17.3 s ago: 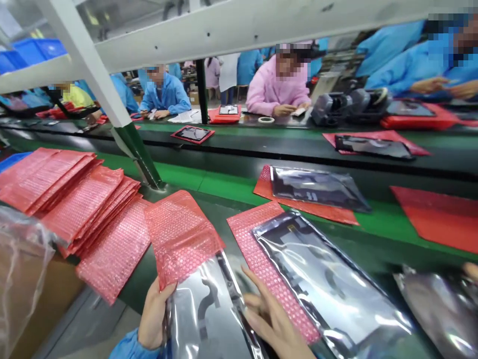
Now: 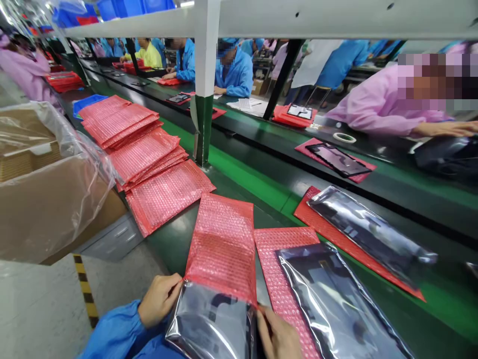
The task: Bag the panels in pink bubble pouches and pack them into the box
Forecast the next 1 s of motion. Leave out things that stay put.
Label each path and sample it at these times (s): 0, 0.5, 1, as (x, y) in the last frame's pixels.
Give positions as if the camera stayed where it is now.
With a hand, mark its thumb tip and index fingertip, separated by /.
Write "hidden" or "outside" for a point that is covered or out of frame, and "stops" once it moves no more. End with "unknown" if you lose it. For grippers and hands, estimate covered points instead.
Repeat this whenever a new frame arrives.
pink bubble pouch: (223, 247) (243, 304) (230, 189)
panel in clear sleeve: (211, 321) (297, 249) (255, 139)
left hand: (185, 278)/(177, 296) (198, 232)/(189, 244) (200, 130)/(190, 148)

